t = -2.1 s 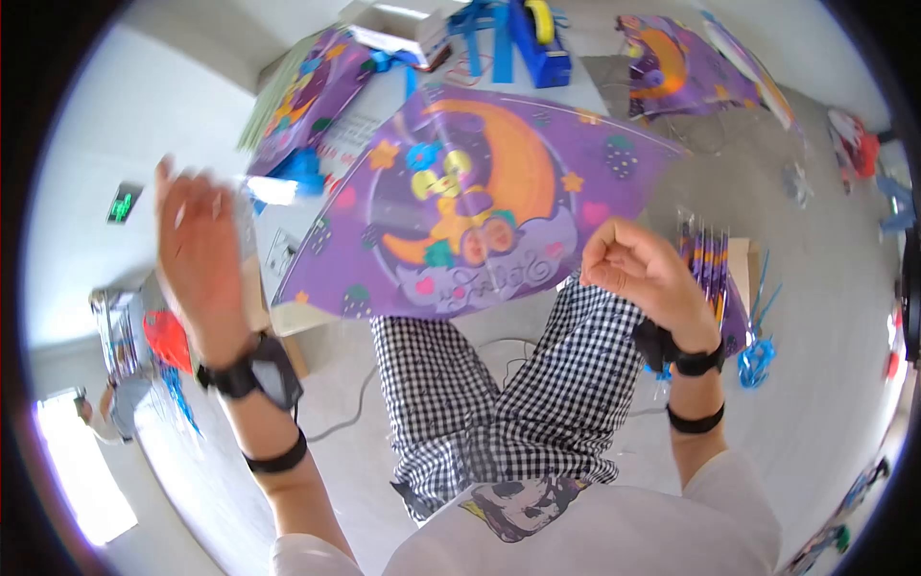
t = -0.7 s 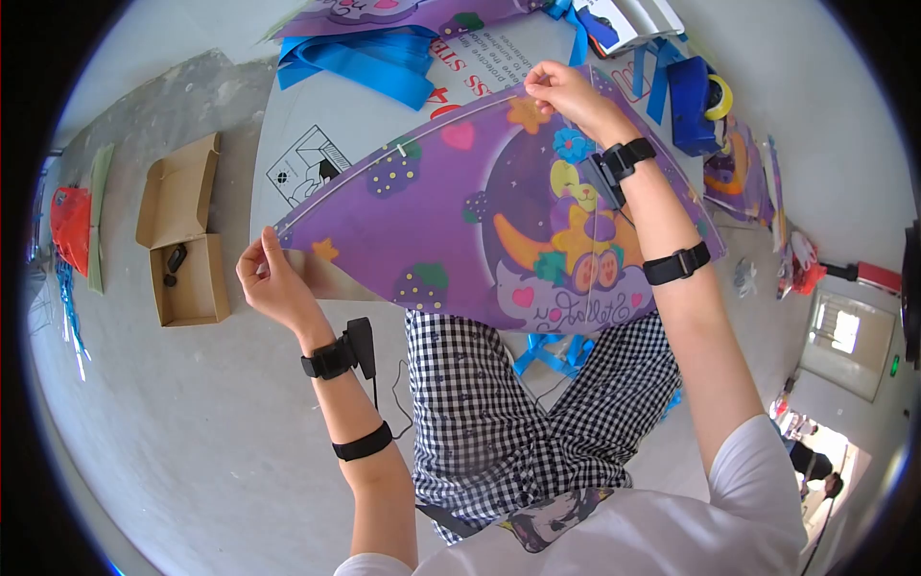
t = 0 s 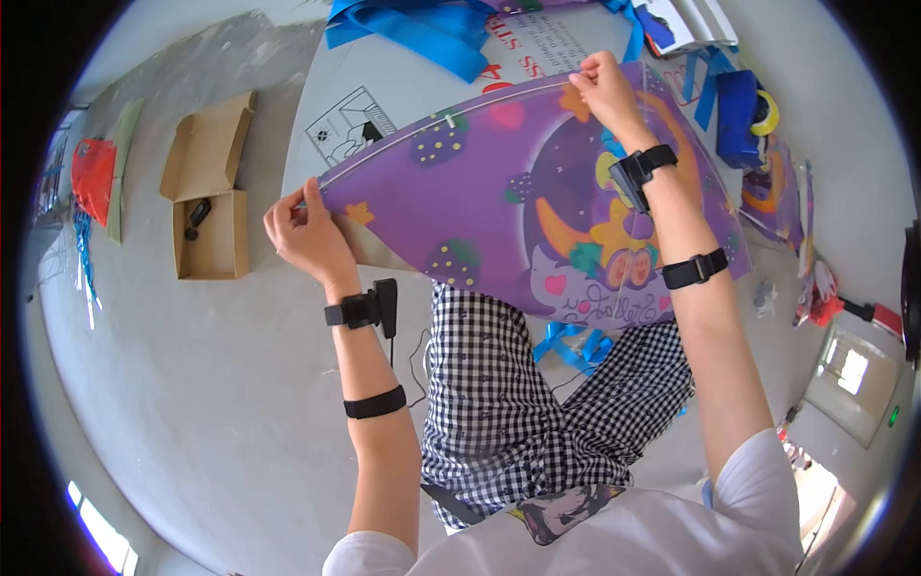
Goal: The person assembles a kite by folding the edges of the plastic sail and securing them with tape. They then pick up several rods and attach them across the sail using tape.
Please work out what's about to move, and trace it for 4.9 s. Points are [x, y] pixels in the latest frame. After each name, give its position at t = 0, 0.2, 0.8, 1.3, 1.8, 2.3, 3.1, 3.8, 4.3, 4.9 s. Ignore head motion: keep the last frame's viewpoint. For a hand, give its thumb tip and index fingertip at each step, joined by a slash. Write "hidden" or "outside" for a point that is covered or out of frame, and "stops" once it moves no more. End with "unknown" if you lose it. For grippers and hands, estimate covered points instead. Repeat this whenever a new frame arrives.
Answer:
left hand: [313, 183]/[310, 194] [312, 185]/[311, 194] [317, 184]/[315, 192] [318, 185]/[316, 192] [318, 184]/[316, 192] [318, 183]/[316, 192] [308, 188]/[301, 201] [449, 193]/[413, 138] [472, 184]/[442, 121] [473, 184]/[442, 121]
right hand: [570, 73]/[584, 65] [569, 72]/[583, 64] [570, 72]/[583, 66] [569, 73]/[584, 65] [569, 74]/[583, 66] [569, 74]/[581, 66] [566, 75]/[585, 74] [573, 72]/[590, 70] [466, 155]/[452, 115] [510, 140]/[521, 86]

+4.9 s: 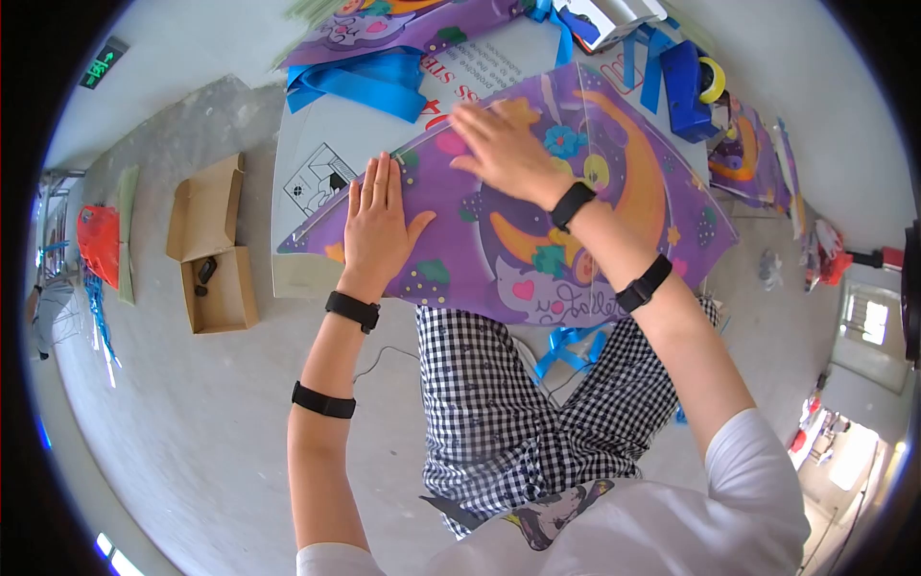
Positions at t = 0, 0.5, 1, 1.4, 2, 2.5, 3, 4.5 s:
left hand: [428, 211]/[391, 160] [434, 207]/[400, 158] [425, 213]/[393, 163] [345, 266]/[312, 226] [444, 206]/[418, 159] [476, 226]/[466, 182] [595, 282]/[606, 246] [410, 181]/[400, 153]
right hand: [453, 165]/[455, 114] [411, 151]/[408, 146] [430, 133]/[436, 132] [478, 114]/[482, 112] [604, 250]/[606, 219] [730, 140]/[725, 136] [712, 103]/[708, 102] [431, 146]/[442, 122]

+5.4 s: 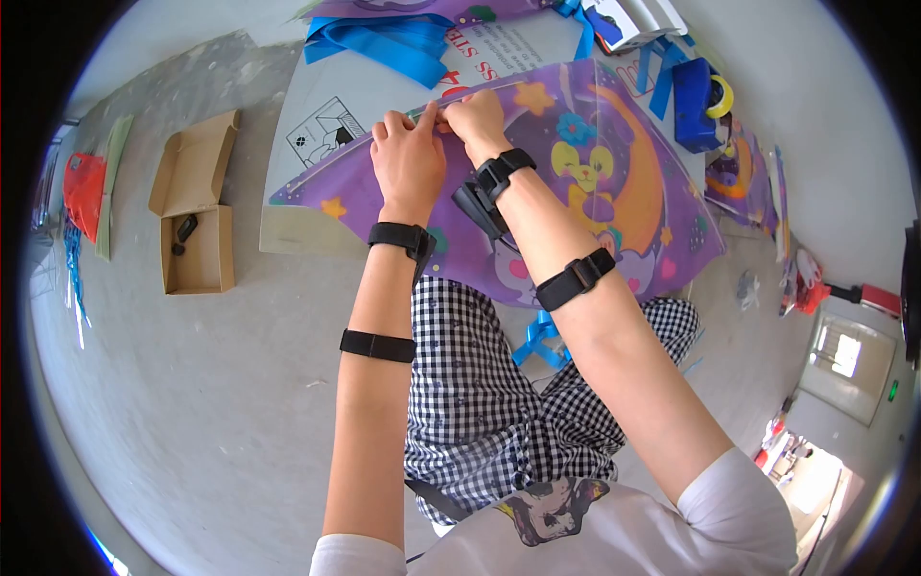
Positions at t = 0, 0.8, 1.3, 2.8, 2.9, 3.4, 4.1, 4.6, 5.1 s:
left hand: [430, 139]/[433, 105] [435, 146]/[450, 109] [468, 219]/[494, 177] [506, 230]/[501, 198] [485, 214]/[479, 181] [368, 167]/[366, 137] [370, 163]/[376, 125] [374, 161]/[386, 128] [385, 179]/[396, 134]
right hand: [445, 110]/[448, 109] [735, 153]/[732, 150] [717, 119]/[713, 123] [616, 166]/[603, 160] [541, 187]/[535, 180] [390, 129]/[415, 120] [396, 132]/[412, 121] [413, 127]/[412, 131] [627, 346]/[635, 344]

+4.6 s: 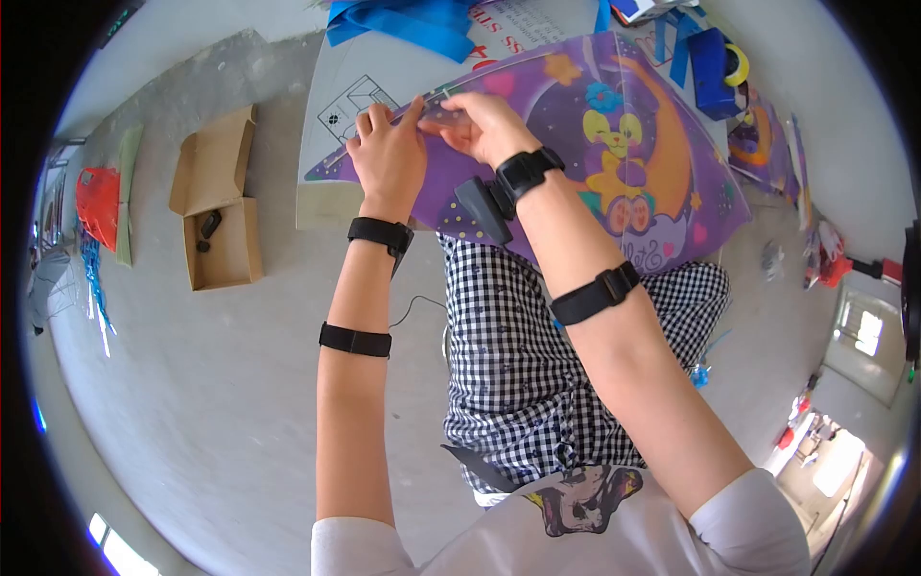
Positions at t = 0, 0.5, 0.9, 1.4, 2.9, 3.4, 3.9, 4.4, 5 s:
purple cartoon kite sail: [576, 151] [576, 151] [576, 151] [576, 151] [585, 168] [566, 170] stops
thin white kite rod: [429, 96] [429, 96] [429, 96] [429, 96] [442, 95] [408, 97] [405, 99] [406, 76] [409, 77]
left hand: [408, 134]/[418, 101] [420, 151]/[428, 107] [413, 110]/[418, 65] [771, 538]/[807, 528] [464, 214]/[465, 215] [385, 211]/[390, 204] [346, 169]/[347, 170] [340, 142]/[340, 135] [338, 136]/[340, 135]
right hand: [446, 98]/[445, 103] [667, 308]/[675, 306] [678, 343]/[681, 336] [656, 337]/[661, 323] [671, 277]/[665, 271] [657, 276]/[652, 271] [687, 259]/[681, 253] stops

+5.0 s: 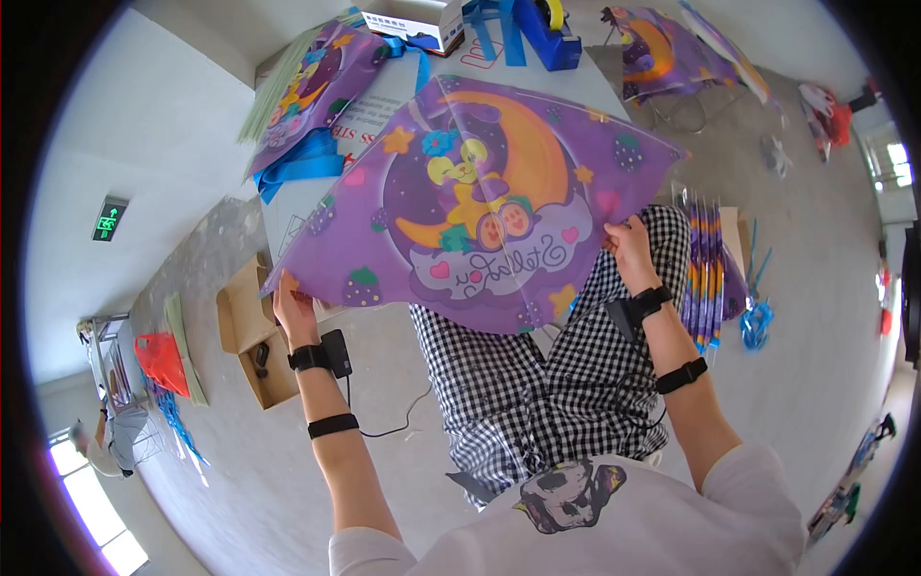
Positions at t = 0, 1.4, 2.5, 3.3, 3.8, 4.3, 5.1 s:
purple cartoon kite sail: [469, 202] [318, 499] [426, 270] [461, 230] [444, 174] [454, 168] [454, 168]
purple cartoon kite sail: [317, 89] [317, 89] [317, 89] [317, 89] [317, 89] [313, 88] [279, 128]
left hand: [284, 272]/[287, 270] [174, 566]/[147, 549] [626, 168]/[629, 145] [359, 280]/[333, 261] [347, 214]/[323, 196] [310, 137]/[300, 125] [176, 171]/[194, 139]
right hand: [608, 223]/[612, 214] [386, 401]/[377, 365] [670, 163]/[639, 159] [655, 116]/[649, 113] [651, 93]/[662, 96] [478, 193]/[473, 147] [480, 154]/[492, 106]

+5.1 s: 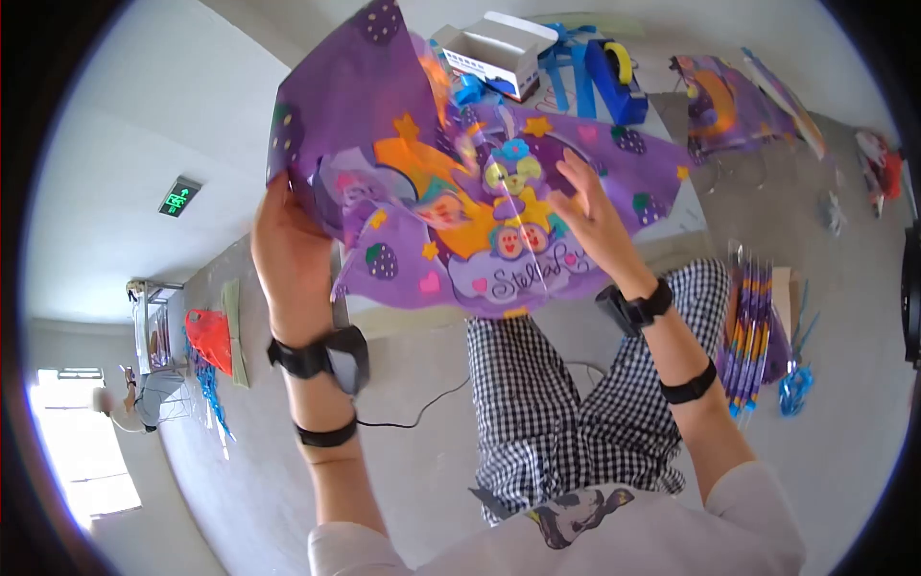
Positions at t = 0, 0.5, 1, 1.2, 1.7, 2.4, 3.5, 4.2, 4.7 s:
purple cartoon kite sail: [367, 151] [558, 321] [576, 340] [646, 329] [692, 342] [680, 359] [674, 337] [670, 347] [667, 339]
left hand: [277, 176]/[296, 152] [486, 304]/[488, 297] [506, 353]/[521, 352] [549, 355]/[553, 368] [602, 351]/[612, 367] [621, 405]/[620, 413] [651, 391]/[654, 396] [647, 391]/[652, 402] [642, 381]/[651, 386]
right hand: [544, 203]/[558, 159] [661, 315]/[665, 294] [631, 356]/[629, 336] [692, 317]/[693, 303] [754, 357]/[753, 343] [741, 385]/[748, 376] [666, 409]/[667, 399] [661, 411]/[658, 408] [672, 399]/[662, 392]

